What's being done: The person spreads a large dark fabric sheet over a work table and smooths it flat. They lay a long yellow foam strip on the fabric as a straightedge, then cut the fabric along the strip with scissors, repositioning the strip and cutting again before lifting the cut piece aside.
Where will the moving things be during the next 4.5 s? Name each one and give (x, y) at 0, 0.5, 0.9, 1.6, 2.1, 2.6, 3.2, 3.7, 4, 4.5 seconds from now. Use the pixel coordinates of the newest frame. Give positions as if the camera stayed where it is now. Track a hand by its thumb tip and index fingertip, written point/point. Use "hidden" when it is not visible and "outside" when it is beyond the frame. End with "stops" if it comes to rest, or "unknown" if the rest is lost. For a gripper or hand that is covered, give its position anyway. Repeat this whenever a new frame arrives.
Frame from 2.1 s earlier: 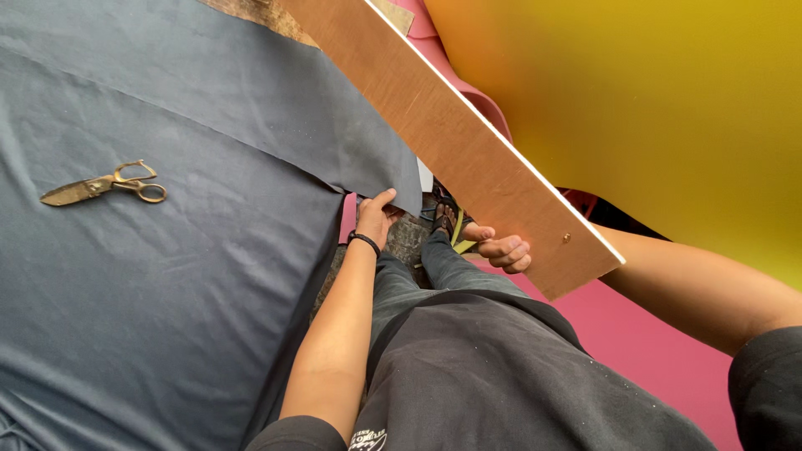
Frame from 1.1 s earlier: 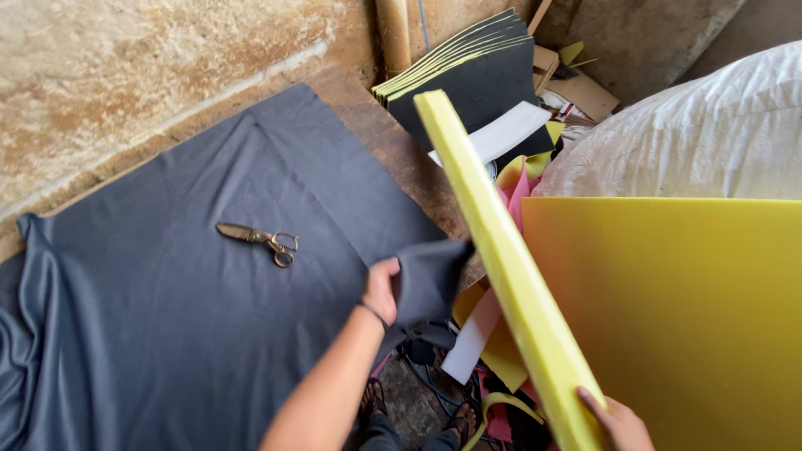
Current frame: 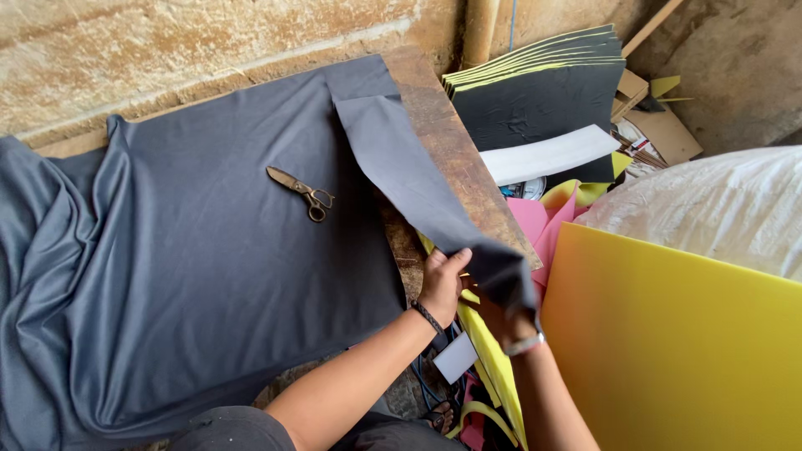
plywood board padded with yellow foam: (482, 338) (482, 338) (482, 338) (482, 338) (460, 319) (484, 392) (479, 405) hidden hidden hidden
cut strip of dark grey fabric: (420, 194) (425, 146) (449, 157) (448, 178) (459, 268) (419, 239) (452, 279) (437, 279) (440, 272) (438, 238)
left hand: (468, 251)/(471, 248) (367, 125)/(387, 131) (381, 98)/(382, 91) (397, 145)/(393, 131) (406, 221)/(403, 202) (397, 237)/(400, 229) (411, 240)/(416, 236) (403, 266)/(403, 261) (402, 256)/(401, 254) (377, 122)/(372, 123)
right hand: (505, 273)/(479, 266) (498, 162)/(493, 156) (555, 183)/(561, 176) (604, 263)/(604, 247) (652, 410)/(627, 370) (582, 427)/(572, 434) (587, 445)/(607, 445) outside outside (440, 304)/(455, 284)

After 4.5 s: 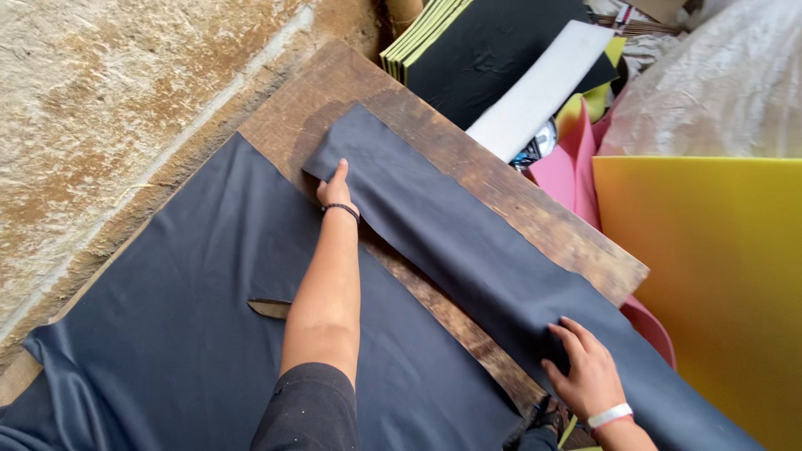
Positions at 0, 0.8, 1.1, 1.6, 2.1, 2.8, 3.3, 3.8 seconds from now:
cut strip of dark grey fabric: (501, 276) (489, 257) (434, 218) outside outside outside outside outside
left hand: (344, 157)/(337, 158) (367, 278)/(364, 269) (396, 370)/(397, 360) outside outside outside outside outside
right hand: (551, 364)/(557, 329) (628, 330)/(641, 345) (583, 272)/(583, 273) (319, 373)/(347, 372) outside outside outside outside

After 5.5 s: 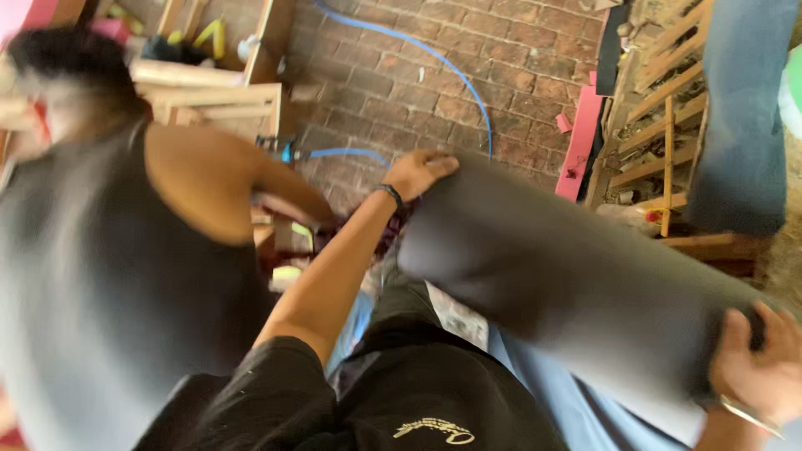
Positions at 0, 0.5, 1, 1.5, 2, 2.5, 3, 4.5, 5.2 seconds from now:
left hand: (454, 162)/(447, 151) (507, 221)/(507, 230) (495, 210)/(495, 219) (501, 211)/(474, 214) (510, 216)/(508, 214) (602, 59)/(608, 67) outside/(790, 2) outside outside

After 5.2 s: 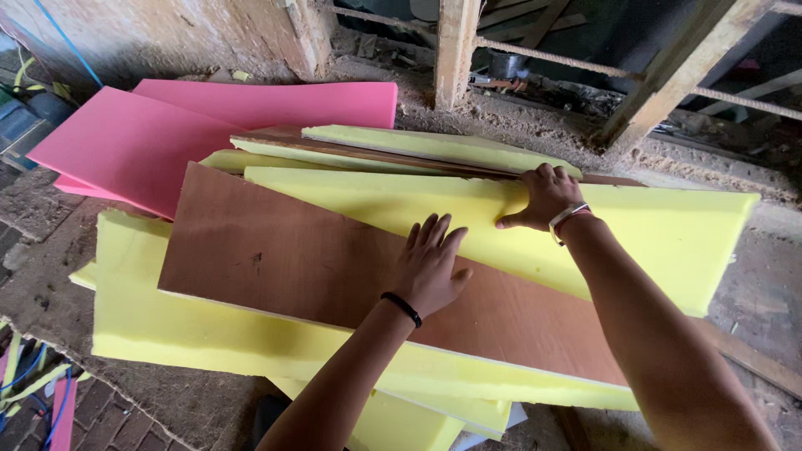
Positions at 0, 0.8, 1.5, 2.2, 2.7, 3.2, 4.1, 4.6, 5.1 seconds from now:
wide tapered plywood panel with yellow foam: (376, 276) (350, 321) (350, 321) (350, 321) (382, 320) (330, 311) stops
tapered plywood panel with yellow foam: (514, 232) (419, 254) (388, 241) (431, 302) outside hidden hidden hidden hidden
pair of long yellow foam-padded boards: hidden (443, 196) (430, 205) (542, 195) outside outside outside stops
left hand: (471, 270)/(461, 229) (478, 298)/(471, 295) (478, 297)/(476, 302) (467, 307)/(469, 305) (491, 350)/(493, 318) outside outside outside (522, 381)/(532, 373)
right hand: (500, 229)/(523, 182) (476, 259)/(464, 199) (458, 232)/(462, 194) (538, 196)/(529, 167) outside outside outside unknown

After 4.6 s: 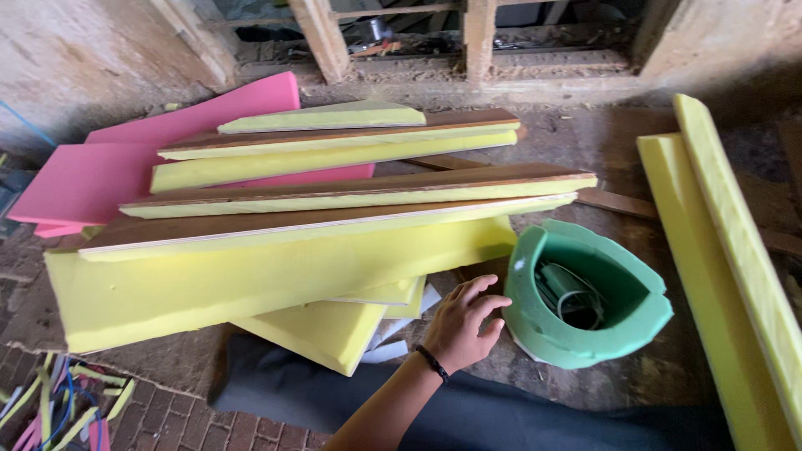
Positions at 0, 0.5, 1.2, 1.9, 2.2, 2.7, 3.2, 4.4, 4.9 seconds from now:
tapered plywood panel with yellow foam: (357, 194) (357, 194) (314, 188) (321, 184) (354, 189) (398, 189) (388, 197) (449, 255) hidden
long plywood panel with thin yellow foam: (345, 135) (345, 135) (351, 103) (291, 128) (291, 128) (334, 174) (327, 168) (416, 234) hidden
long narrow yellow foam-padded board: (332, 159) (332, 159) (332, 159) (332, 147) (341, 148) (450, 248) (514, 350) outside outside
left hand: (501, 322)/(507, 301) (403, 233)/(406, 223) (361, 218)/(335, 194) (358, 216)/(335, 199) (353, 213)/(341, 203) (337, 208)/(336, 187) (359, 220)/(330, 176) (517, 391)/(529, 364) outside

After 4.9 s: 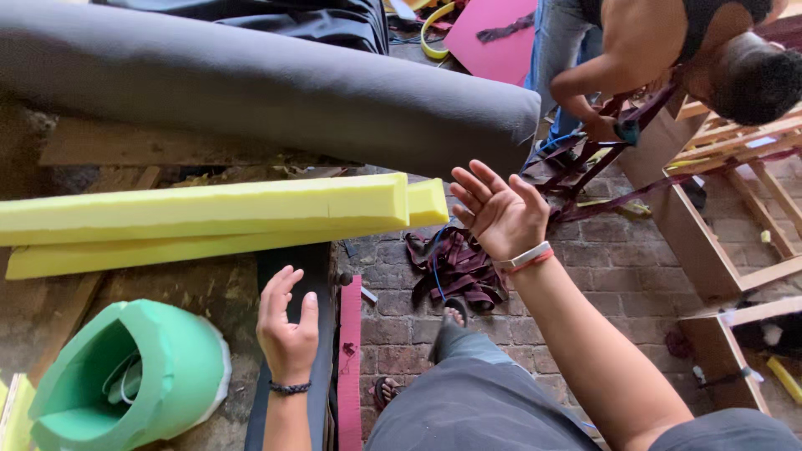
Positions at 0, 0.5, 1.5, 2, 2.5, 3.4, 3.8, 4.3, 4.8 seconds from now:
long narrow yellow foam-padded board: (194, 210) (211, 201) (315, 8) (329, 1) outside outside outside outside outside
left hand: (308, 294)/(297, 272) (321, 201)/(319, 210) (422, 59)/(403, 61) (390, 49)/(370, 51) (358, 79)/(352, 82) outside outside outside outside
right hand: (508, 179)/(471, 165) (519, 137)/(509, 126) (442, 66)/(431, 85) (431, 33)/(432, 58) outside/(436, 12) outside outside outside outside

